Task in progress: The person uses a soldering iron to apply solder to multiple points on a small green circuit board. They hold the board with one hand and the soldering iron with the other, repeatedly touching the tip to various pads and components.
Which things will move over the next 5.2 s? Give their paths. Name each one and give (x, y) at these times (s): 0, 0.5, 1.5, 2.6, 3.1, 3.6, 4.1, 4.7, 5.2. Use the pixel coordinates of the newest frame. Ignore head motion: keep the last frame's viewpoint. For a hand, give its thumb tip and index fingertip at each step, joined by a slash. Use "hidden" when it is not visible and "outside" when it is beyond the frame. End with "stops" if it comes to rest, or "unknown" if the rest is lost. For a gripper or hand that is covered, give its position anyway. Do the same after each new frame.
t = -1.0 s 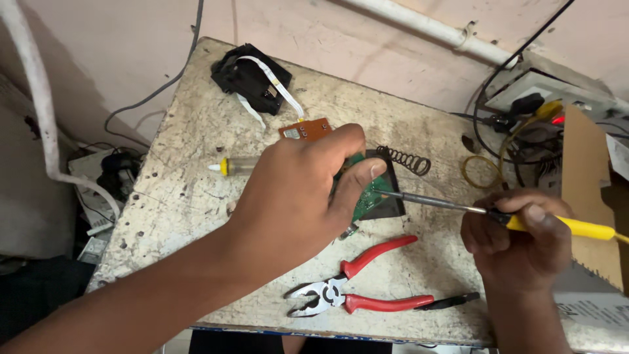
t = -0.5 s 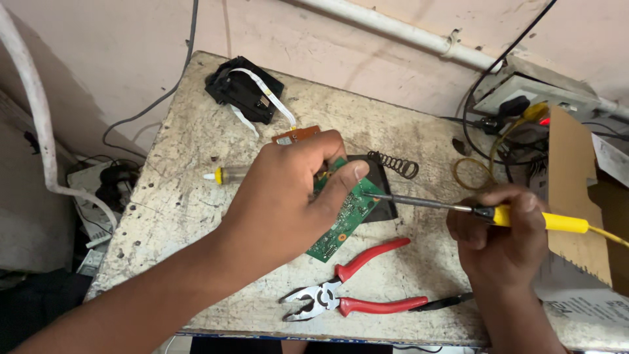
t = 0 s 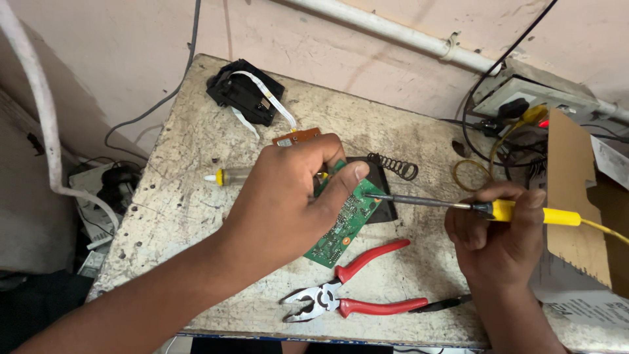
small green circuit board: (340, 215) (345, 209) (340, 201) (348, 202) (350, 204) (348, 198) (355, 201) (354, 203) (359, 199)
yellow-handled soldering iron: (482, 208) (485, 212) (458, 274) (449, 291) (446, 291) (460, 282) (470, 281) (485, 259) (517, 265)
left hand: (364, 170)/(327, 189) (370, 174)/(333, 184) (362, 162)/(327, 176) (369, 169)/(354, 171) (368, 169)/(353, 175) (366, 170)/(355, 167) (370, 180)/(360, 173) (369, 178)/(356, 173) (376, 178)/(365, 171)
right hand: (546, 200)/(485, 207) (552, 207)/(488, 212) (478, 297)/(468, 275) (437, 311)/(444, 296) (429, 312)/(438, 299) (462, 310)/(460, 293) (490, 308)/(474, 292) (523, 282)/(492, 270) (572, 307)/(536, 275)

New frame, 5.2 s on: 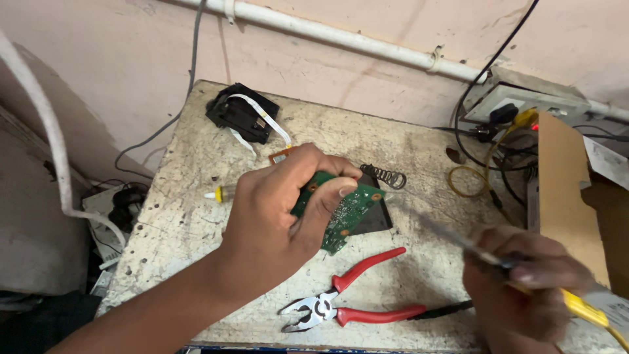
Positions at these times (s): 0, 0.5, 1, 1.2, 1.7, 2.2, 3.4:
small green circuit board: (337, 207) (395, 268) (395, 264) (389, 266) (392, 267) (392, 274) (340, 271)
yellow-handled soldering iron: (501, 265) (504, 239) (455, 234) (438, 241) (423, 252) (461, 222) (459, 307)
small red electronic component: hidden (407, 252) (421, 273) (418, 277) (416, 273) (439, 248) hidden
left hand: (350, 187)/(341, 181) (392, 280)/(358, 272) (385, 297)/(388, 294) (380, 310)/(391, 297) (387, 326)/(395, 304) (392, 305)/(391, 307) (316, 310)/(340, 296)
right hand: (554, 304)/(520, 274) (452, 285)/(495, 263) (437, 278)/(467, 259) (424, 281)/(447, 270) (417, 279)/(437, 283) (451, 248)/(475, 247) (444, 328)/(446, 311)

